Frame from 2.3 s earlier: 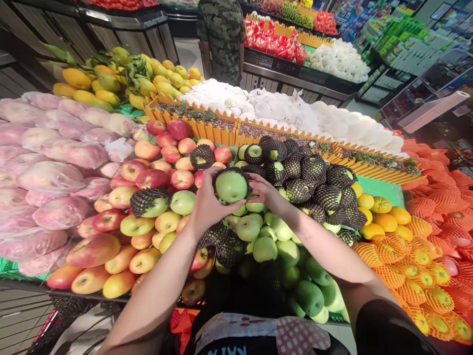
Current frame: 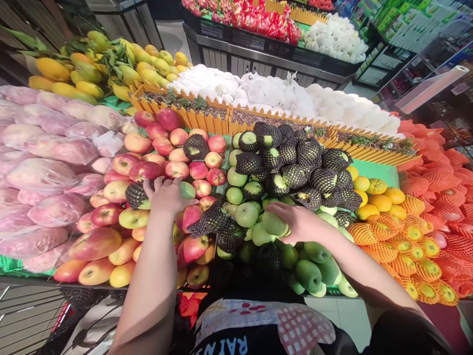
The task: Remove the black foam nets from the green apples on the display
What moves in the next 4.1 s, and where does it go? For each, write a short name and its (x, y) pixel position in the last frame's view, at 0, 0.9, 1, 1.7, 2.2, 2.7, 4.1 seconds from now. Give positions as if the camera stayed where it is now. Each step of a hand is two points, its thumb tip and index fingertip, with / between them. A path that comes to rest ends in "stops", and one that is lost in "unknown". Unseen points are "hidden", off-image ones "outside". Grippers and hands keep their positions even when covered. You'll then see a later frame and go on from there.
green apple: (275, 222) (308, 238) (308, 238) (310, 238) hidden hidden hidden
green apple: (185, 191) (269, 213) (273, 214) (273, 214) (273, 219) stops
apple in black foam net: (268, 258) (268, 258) (268, 258) (264, 257) (303, 224) (237, 176) (243, 186)
apple in black foam net: (209, 221) (209, 221) (209, 221) (209, 221) (209, 221) (215, 217) (222, 227)
left hand: (199, 196)/(183, 184) (275, 221)/(264, 196) (280, 222)/(267, 199) (276, 213)/(266, 194) (247, 206)/(239, 190) (213, 232)/(220, 206) (234, 220)/(236, 215)
right hand: (280, 238)/(263, 210) (298, 255)/(314, 222) (300, 255)/(317, 224) (261, 276)/(269, 244) (299, 246)/(296, 225) (232, 191)/(243, 175) (258, 267)/(254, 253)

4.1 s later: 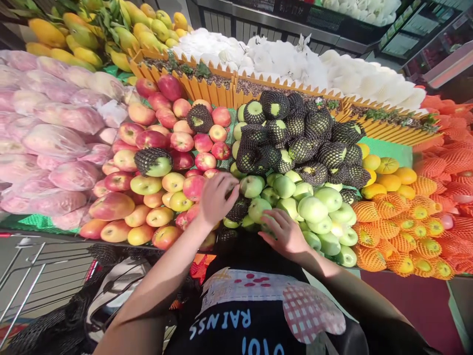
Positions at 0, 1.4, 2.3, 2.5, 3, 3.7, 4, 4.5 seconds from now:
apple in black foam net: (228, 192) (197, 244) (220, 183) (224, 171) stops
apple in black foam net: (237, 209) (223, 220) (260, 185) (276, 167) (262, 176) (267, 176) stops
green apple: hidden hidden (270, 226) (270, 226) (270, 226) (267, 222) (234, 204) (231, 204)
left hand: (240, 187)/(241, 183) (190, 255)/(190, 231) unknown
right hand: (261, 233)/(257, 220) (232, 237)/(219, 221) (261, 201)/(257, 177) (276, 184)/(283, 161) (266, 189)/(266, 164) (283, 251)/(272, 239) (274, 244)/(263, 237) (271, 244)/(262, 238)

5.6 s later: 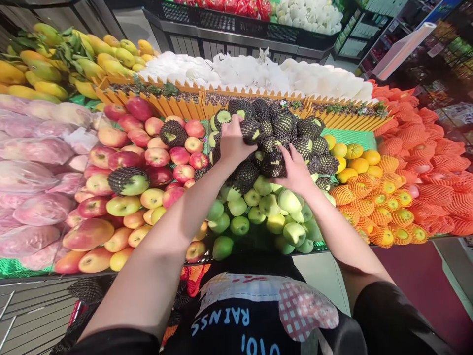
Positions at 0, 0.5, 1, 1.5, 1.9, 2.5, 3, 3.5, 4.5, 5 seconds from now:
apple in black foam net: (244, 176) (244, 176) (244, 176) (244, 176) (244, 176) (248, 169) (273, 124) (272, 119) (275, 128) (275, 128)
apple in black foam net: (173, 133) (173, 133) (173, 133) (173, 133) (173, 133) (173, 133) (173, 133) (173, 133) (176, 131) (152, 105)
apple in black foam net: (248, 130) (257, 138) (257, 138) (257, 138) (257, 138) (257, 138) hidden hidden hidden hidden
green apple: (289, 201) (288, 211) (251, 242) (250, 247) (250, 247) (250, 247) (250, 247) hidden hidden hidden
green apple: hidden hidden (273, 208) (251, 234) (261, 227) (256, 229) stops
green apple: hidden hidden hidden (291, 235) (272, 247) (274, 243) stops
left hand: (253, 147)/(245, 124) (273, 181)/(279, 171) (267, 218)/(278, 202) (256, 243)/(254, 222) (270, 232)/(262, 217) (249, 180)/(253, 160) (274, 139)/(270, 109) (288, 136)/(275, 108) (188, 138)/(165, 125) (130, 92)/(150, 100)
right hand: (272, 183)/(281, 148) (282, 224)/(288, 199) (248, 256)/(252, 230) (291, 245)/(291, 225) (276, 261)/(267, 240) (264, 193)/(256, 178) (276, 222)/(261, 202) (268, 206)/(266, 197) (227, 186)/(231, 190) (227, 193)/(232, 189)

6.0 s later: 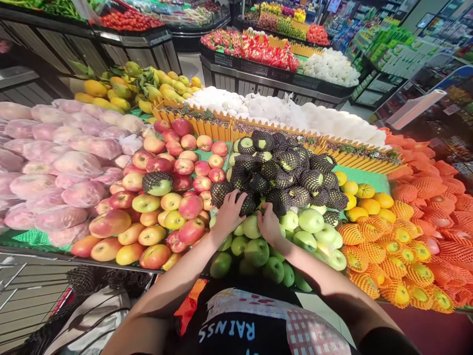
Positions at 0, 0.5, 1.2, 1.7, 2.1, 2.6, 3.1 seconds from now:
apple in black foam net: (243, 203) (229, 206) (239, 212) (244, 208) (248, 205) stops
green apple half covered in black net: (157, 182) (157, 182) (157, 182) (157, 182) (160, 180) (250, 153) (266, 152)
green apple: hidden hidden (248, 195) (256, 186) (298, 190) (279, 219) (291, 218)
left hand: (242, 213)/(247, 194) (234, 215)/(222, 197) (241, 220)/(235, 199) (259, 212)/(246, 200) (182, 169)/(157, 170) (254, 165)/(241, 139) (272, 166)/(261, 138)

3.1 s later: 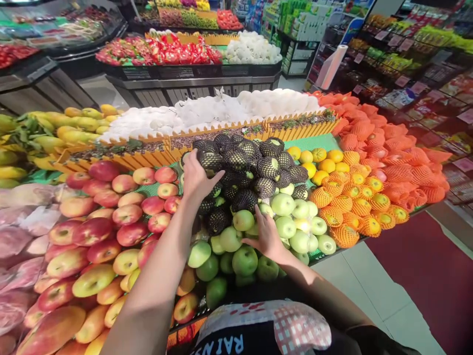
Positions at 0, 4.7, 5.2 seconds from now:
left hand: (223, 172)/(197, 149) (195, 352)/(187, 354) outside

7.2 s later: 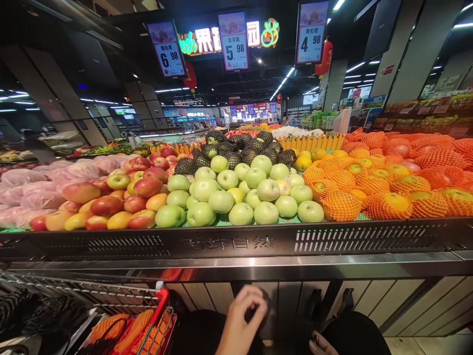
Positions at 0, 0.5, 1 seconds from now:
green apple: (221, 201) (222, 200) (248, 258)
left hand: (264, 301)/(264, 311) (232, 202)/(212, 194) (260, 283)/(231, 246)

